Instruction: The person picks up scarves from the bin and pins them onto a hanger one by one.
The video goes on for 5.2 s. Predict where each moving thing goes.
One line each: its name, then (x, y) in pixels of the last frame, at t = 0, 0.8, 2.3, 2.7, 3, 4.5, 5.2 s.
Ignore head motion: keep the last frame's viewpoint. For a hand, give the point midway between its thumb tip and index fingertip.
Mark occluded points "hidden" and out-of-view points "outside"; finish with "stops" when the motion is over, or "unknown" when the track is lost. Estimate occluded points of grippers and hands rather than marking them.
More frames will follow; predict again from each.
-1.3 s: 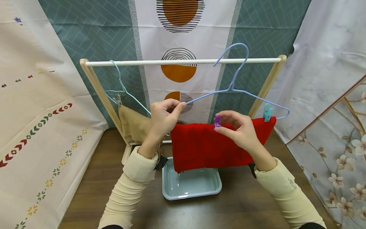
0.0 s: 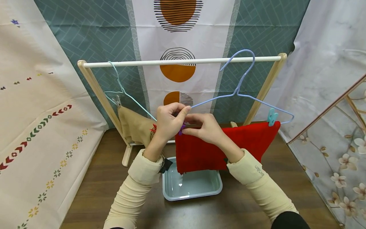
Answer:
blue wire hanger: (236, 94) (230, 98) (227, 102) (237, 95) (246, 89) (251, 71) (228, 70)
red scarf: (222, 149) (219, 151) (218, 153) (221, 150) (225, 146) (235, 129) (225, 123)
purple clothespin: (182, 129) (177, 131) (172, 130) (173, 121) (179, 113) (197, 90) (192, 85)
teal clothespin: (272, 117) (268, 121) (268, 128) (276, 126) (284, 124) (288, 113) (260, 108)
left hand: (187, 110) (182, 114) (177, 117) (166, 113) (149, 111) (101, 99) (102, 102)
right hand: (181, 124) (224, 135) (275, 121) (285, 119) (295, 116) (298, 105) (267, 102)

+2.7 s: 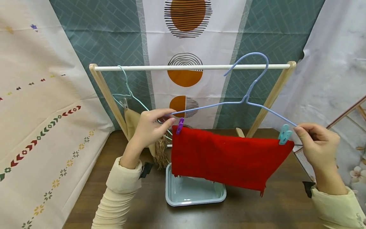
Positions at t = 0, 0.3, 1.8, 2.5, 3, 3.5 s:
blue wire hanger: (245, 102) (254, 95) (259, 78) (236, 76) (225, 92) (224, 94)
red scarf: (228, 157) (231, 153) (242, 136) (231, 129) (227, 135) (222, 139)
purple clothespin: (180, 126) (185, 117) (204, 95) (199, 90) (199, 101) (193, 106)
teal clothespin: (285, 134) (293, 132) (297, 121) (268, 115) (256, 124) (253, 128)
left hand: (173, 117) (156, 114) (109, 101) (110, 104) stops
right hand: (294, 127) (304, 125) (307, 114) (275, 110) (261, 119) (257, 123)

